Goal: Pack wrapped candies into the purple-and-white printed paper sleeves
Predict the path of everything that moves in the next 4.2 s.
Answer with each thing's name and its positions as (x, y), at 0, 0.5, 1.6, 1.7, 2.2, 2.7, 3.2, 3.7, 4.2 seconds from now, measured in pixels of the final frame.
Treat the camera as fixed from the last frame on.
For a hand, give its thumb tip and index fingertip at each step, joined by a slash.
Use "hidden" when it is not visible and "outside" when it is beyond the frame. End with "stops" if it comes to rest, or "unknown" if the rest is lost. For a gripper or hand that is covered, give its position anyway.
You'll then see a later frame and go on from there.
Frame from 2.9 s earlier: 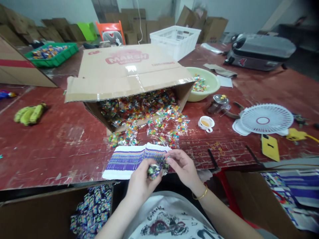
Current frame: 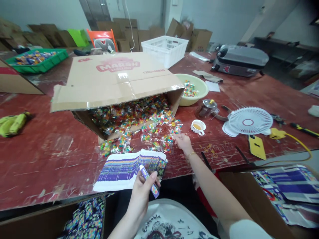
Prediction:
purple-and-white printed paper sleeve: (149, 181) (152, 166) (144, 179) (148, 173) (160, 172) (161, 173) (160, 171) hidden hidden
purple-and-white printed paper sleeve: (160, 167) (160, 167) (160, 167) (160, 167) hidden hidden hidden (162, 166) (169, 182)
clear packet of colorful candy: hidden (172, 144) (169, 155) (170, 156) hidden hidden hidden hidden hidden
left hand: (155, 171)/(151, 166) (161, 160)/(153, 155) (153, 178)/(146, 171) (157, 179)/(149, 168) (163, 177)/(155, 160) (163, 176)/(156, 164) (163, 175)/(154, 158) (106, 213)/(91, 198) (167, 191)/(165, 170)
right hand: (172, 134)/(173, 139) (175, 138)/(177, 142) (172, 149)/(172, 150) (174, 149)/(173, 151) (163, 163)/(162, 167) (161, 165)/(158, 163) (163, 165)/(161, 163) (158, 174)/(163, 159) (177, 180)/(170, 164)

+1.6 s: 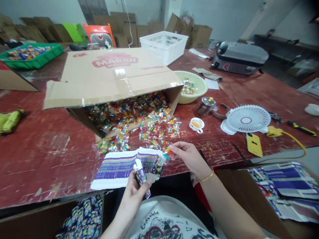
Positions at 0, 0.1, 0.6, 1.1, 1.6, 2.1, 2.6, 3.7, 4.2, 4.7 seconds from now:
purple-and-white printed paper sleeve: (142, 178) (145, 171) (158, 171) (159, 171) (158, 169) hidden hidden hidden hidden hidden
purple-and-white printed paper sleeve: (158, 165) (158, 165) hidden hidden hidden (161, 165) (167, 180) (159, 180) (160, 178) (157, 172)
left hand: (151, 177)/(144, 170) (155, 177)/(147, 166) (161, 175)/(153, 158) (160, 175)/(154, 162) (161, 173)/(152, 156) (103, 211)/(89, 196) (165, 190)/(163, 168) (162, 185)/(159, 175) (159, 186)/(154, 162) (164, 180)/(151, 157)
right hand: (171, 147)/(170, 149) (172, 148)/(171, 149) (161, 161)/(159, 165) (159, 163)/(156, 161) (161, 164)/(159, 161) (156, 172)/(161, 158) (175, 178)/(167, 163) (160, 169)/(157, 169) (161, 171)/(159, 168) (162, 174)/(156, 168)

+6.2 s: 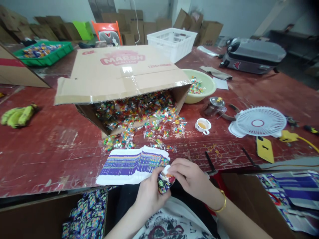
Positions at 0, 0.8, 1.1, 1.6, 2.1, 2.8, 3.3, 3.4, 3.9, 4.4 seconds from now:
purple-and-white printed paper sleeve: (165, 181) (161, 182) (164, 182) (161, 177) (160, 171) hidden hidden hidden hidden hidden
purple-and-white printed paper sleeve: (164, 162) (164, 162) (164, 162) (164, 162) (164, 162) (165, 170) (167, 188) (166, 187) (165, 187) (161, 173)
left hand: (165, 189)/(164, 170) (165, 183)/(160, 169) (165, 186)/(162, 173) (162, 181)/(157, 163) (149, 171)/(152, 164) (167, 184)/(158, 161) (162, 199)/(166, 176) (162, 199)/(166, 177) (164, 198)/(165, 181) (167, 181)/(160, 163)
right hand: (176, 170)/(170, 175) (167, 179)/(162, 181) (164, 172)/(162, 170) (165, 170)/(162, 167) (168, 184)/(163, 183) (170, 169)/(175, 173) (171, 181)/(166, 184) (172, 183)/(162, 182) (169, 179)/(165, 182) (170, 164)/(168, 169)

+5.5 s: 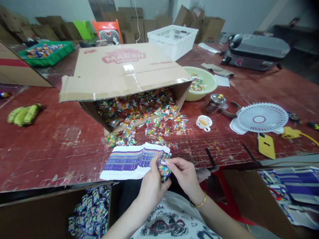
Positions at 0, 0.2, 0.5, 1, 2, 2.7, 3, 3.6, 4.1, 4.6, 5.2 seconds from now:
purple-and-white printed paper sleeve: (164, 168) (163, 165) (158, 175) (159, 165) (161, 165) (163, 166) (161, 168) (140, 181) hidden hidden hidden
purple-and-white printed paper sleeve: (165, 159) (165, 159) (165, 159) (165, 159) (165, 159) (165, 159) (165, 159) (165, 159) (165, 161) (173, 179) (167, 169)
left hand: (167, 178)/(159, 156) (168, 175)/(158, 152) (162, 162)/(165, 163) (165, 169)/(158, 160) (164, 169)/(157, 157) (165, 171)/(158, 160) (164, 169)/(156, 155) (143, 181)/(140, 175) (162, 174)/(154, 156) (169, 187)/(172, 172) (169, 176)/(165, 160)
right hand: (168, 163)/(165, 162) (168, 167)/(165, 160) (174, 173)/(173, 170) (173, 148)/(178, 145) (167, 164)/(164, 168) (166, 163)/(161, 162) (166, 167)/(160, 161) (161, 172)/(157, 164) (170, 157)/(175, 160) (178, 173)/(171, 175) (178, 156)/(173, 158)

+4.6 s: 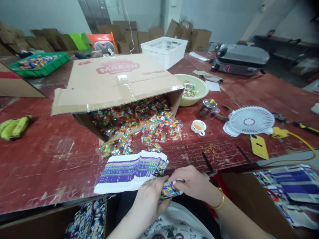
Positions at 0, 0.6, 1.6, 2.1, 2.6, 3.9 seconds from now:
purple-and-white printed paper sleeve: (170, 189) (164, 179) (160, 179) (140, 180) (140, 181) (155, 180)
left hand: (168, 198)/(169, 181) (167, 186)/(161, 169) (166, 187)/(158, 164) (152, 175)/(147, 175) (154, 182)/(144, 175) (164, 186)/(155, 168)
right hand: (175, 182)/(169, 185) (174, 164)/(169, 167) (167, 178)/(161, 171) (174, 160)/(171, 154) (183, 124)/(187, 125) (149, 129)/(146, 125)

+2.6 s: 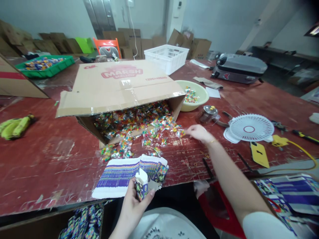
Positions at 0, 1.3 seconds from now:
purple-and-white printed paper sleeve: (141, 185) (155, 184)
left hand: (155, 187)/(144, 180) (165, 191)/(155, 173)
right hand: (184, 128)/(188, 130) (150, 132)/(147, 128)

